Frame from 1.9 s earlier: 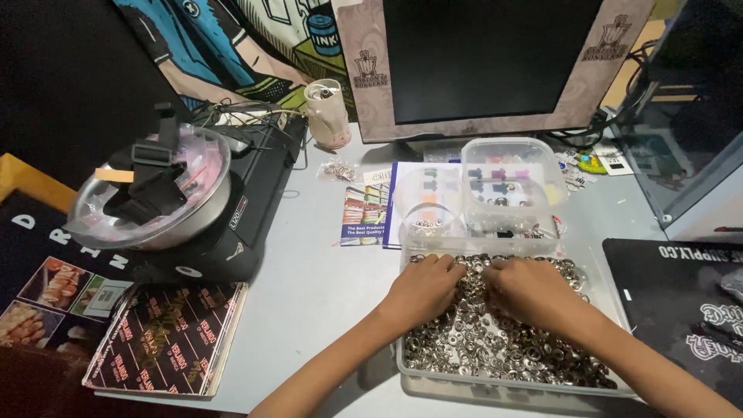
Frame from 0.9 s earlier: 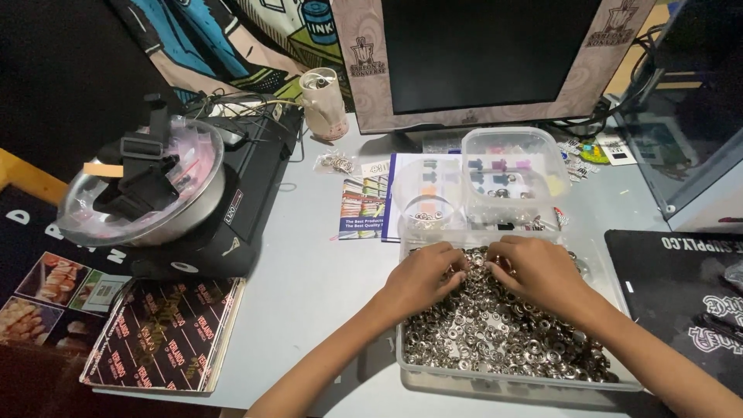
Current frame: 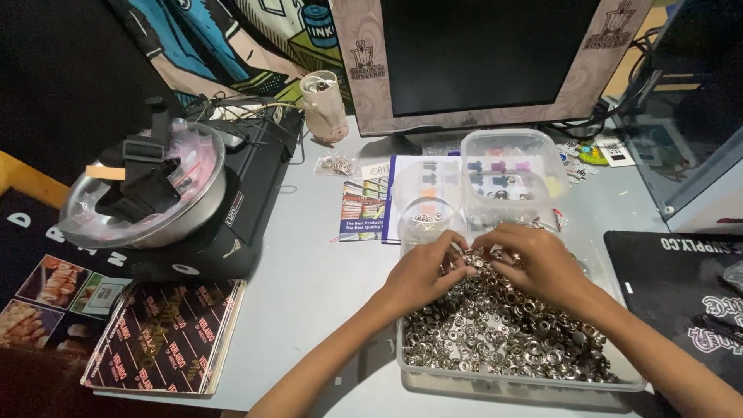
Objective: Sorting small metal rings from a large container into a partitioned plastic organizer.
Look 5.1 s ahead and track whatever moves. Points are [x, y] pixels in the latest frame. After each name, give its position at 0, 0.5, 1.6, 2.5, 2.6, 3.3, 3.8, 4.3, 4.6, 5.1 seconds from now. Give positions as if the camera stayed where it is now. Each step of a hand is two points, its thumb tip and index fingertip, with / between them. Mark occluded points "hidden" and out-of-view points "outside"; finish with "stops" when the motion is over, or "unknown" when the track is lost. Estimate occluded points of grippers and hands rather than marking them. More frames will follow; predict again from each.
small silver metal ring: [471, 253] [532, 186] hidden hidden hidden hidden hidden hidden hidden hidden
left hand: [467, 276]/[464, 254] [462, 317]/[471, 288] [475, 330]/[476, 275] [446, 291]/[462, 280] [443, 275]/[459, 267] [447, 269]/[456, 257] [444, 275]/[453, 264] [441, 266]/[457, 252] [439, 267]/[456, 253] [453, 272]/[463, 255]
right hand: [495, 262]/[479, 250] [542, 196]/[532, 185] [480, 301]/[470, 299] [487, 253]/[479, 256] [491, 252]/[487, 252] [488, 283]/[477, 274] [494, 276]/[495, 276] [491, 278]/[478, 270] [496, 292]/[479, 285] [488, 269]/[476, 255]

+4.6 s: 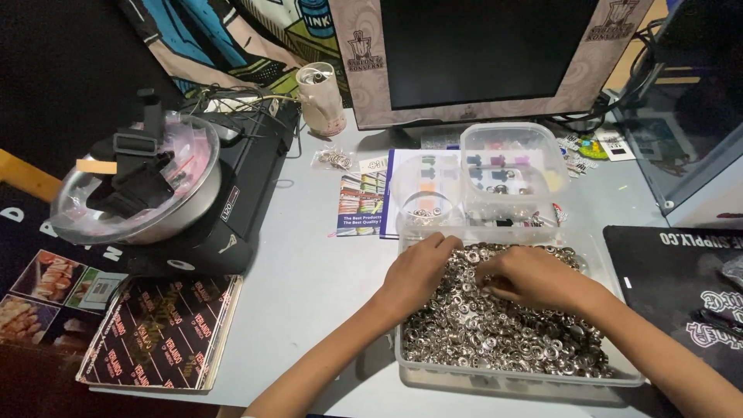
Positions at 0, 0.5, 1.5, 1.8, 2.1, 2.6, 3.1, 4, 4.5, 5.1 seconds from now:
small silver metal ring: hidden [476, 259] [499, 219] [543, 179] hidden hidden hidden hidden hidden hidden
left hand: [438, 262]/[455, 248] [452, 267]/[463, 250] [467, 270]/[465, 259] [463, 267]/[460, 258] [458, 274]/[459, 263] [457, 269]/[461, 262] [457, 270]/[459, 263] [458, 272]/[462, 263] [438, 263]/[460, 239] [441, 256]/[463, 239]
right hand: [495, 287]/[478, 280] [488, 264]/[476, 250] [504, 225]/[497, 217] [548, 181]/[546, 176] [536, 196]/[530, 192] [502, 313]/[499, 313] [501, 315]/[488, 309] [495, 280]/[493, 275] [477, 303]/[477, 292] [497, 287]/[474, 283]

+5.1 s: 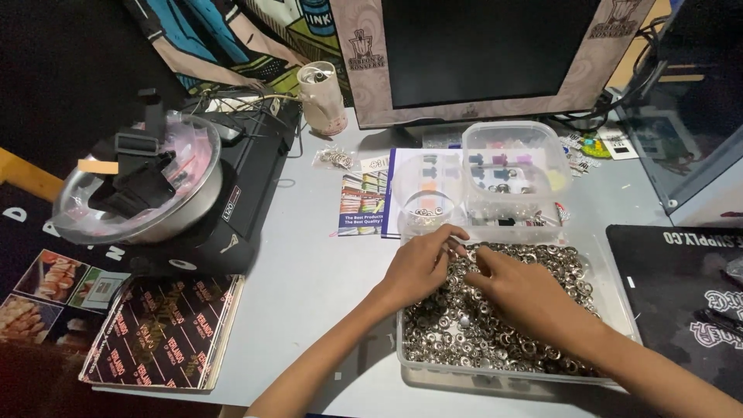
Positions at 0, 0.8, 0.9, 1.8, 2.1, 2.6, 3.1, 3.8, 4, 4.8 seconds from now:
left hand: [444, 256]/[466, 239] [457, 253]/[469, 243] [456, 253]/[468, 243] [457, 256]/[469, 247] [459, 256]/[469, 247] [466, 265]/[470, 257] [469, 260]/[472, 255] [472, 262]/[471, 250] [472, 263]/[473, 251] [472, 261]/[470, 243]
right hand: [500, 287]/[477, 283] [479, 328]/[460, 323] [477, 329]/[472, 330] [486, 332]/[483, 328] [479, 321]/[480, 318] [481, 277]/[475, 261] [486, 262]/[477, 248] [488, 257]/[480, 244] [486, 259]/[481, 246] [485, 262]/[476, 252]

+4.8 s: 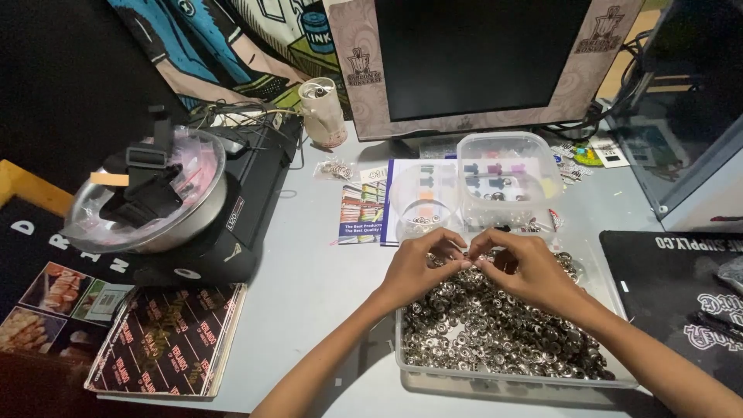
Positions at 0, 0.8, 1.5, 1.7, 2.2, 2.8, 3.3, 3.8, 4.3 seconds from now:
small silver metal ring: [467, 258] [415, 211] hidden hidden hidden hidden hidden hidden hidden
left hand: [466, 266]/[464, 248] [412, 213]/[411, 211] [454, 257]/[465, 250] [451, 278]/[459, 264] [450, 283]/[452, 277] [451, 274]/[458, 267] [463, 271]/[465, 265] [463, 270]/[460, 264] [462, 265]/[461, 260]
right hand: [478, 266]/[470, 257] [478, 265]/[471, 257] [513, 286]/[502, 270] [483, 308]/[475, 305] [481, 288]/[474, 282] [484, 294]/[481, 286] [480, 283]/[475, 268] [477, 272]/[475, 257] [480, 263]/[474, 256]

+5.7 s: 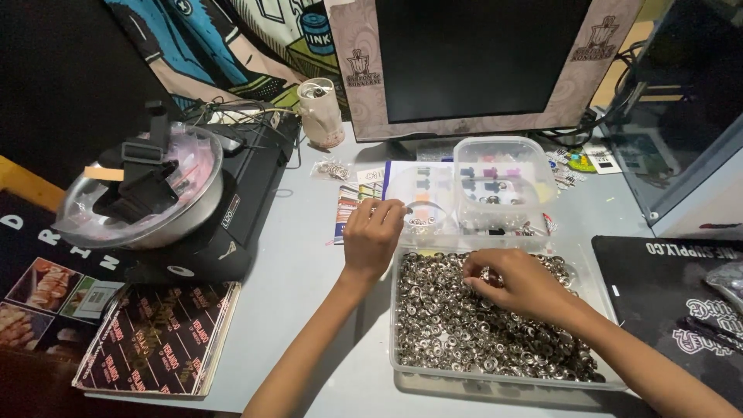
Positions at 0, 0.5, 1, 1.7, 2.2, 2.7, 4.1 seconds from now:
left hand: [399, 209]/[399, 215] [428, 234]/[444, 226] [426, 274]/[455, 263] [425, 273]/[458, 259] [445, 287]/[454, 273] [437, 284]/[458, 272] [451, 290]/[461, 283]
right hand: [473, 284]/[466, 281] [463, 306]/[456, 294] [464, 315]/[480, 314] [497, 354]/[479, 349] [536, 289]/[513, 263] [509, 294]/[487, 270] [476, 275]/[470, 274]

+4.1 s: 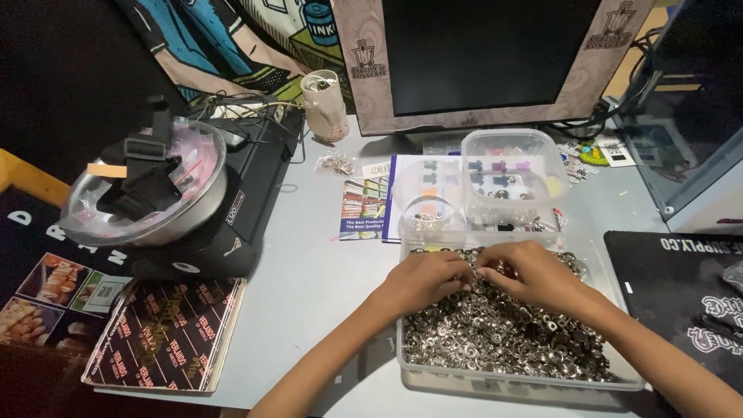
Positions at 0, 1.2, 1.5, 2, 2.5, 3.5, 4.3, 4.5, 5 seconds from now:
small silver metal ring: hidden hidden hidden hidden hidden [476, 281] [538, 191] hidden hidden
left hand: [459, 286]/[469, 280] [457, 277]/[463, 270] [448, 272]/[455, 266] [444, 289]/[454, 284] [450, 292]/[456, 287] [467, 288]/[470, 279] [451, 287]/[460, 279] stops
right hand: [485, 272]/[478, 270] [482, 281]/[471, 270] [479, 300]/[465, 292] [488, 293]/[474, 284] [494, 298]/[473, 289] [483, 281]/[476, 275] [549, 198]/[540, 193] [528, 218]/[518, 206] [489, 301]/[475, 283]

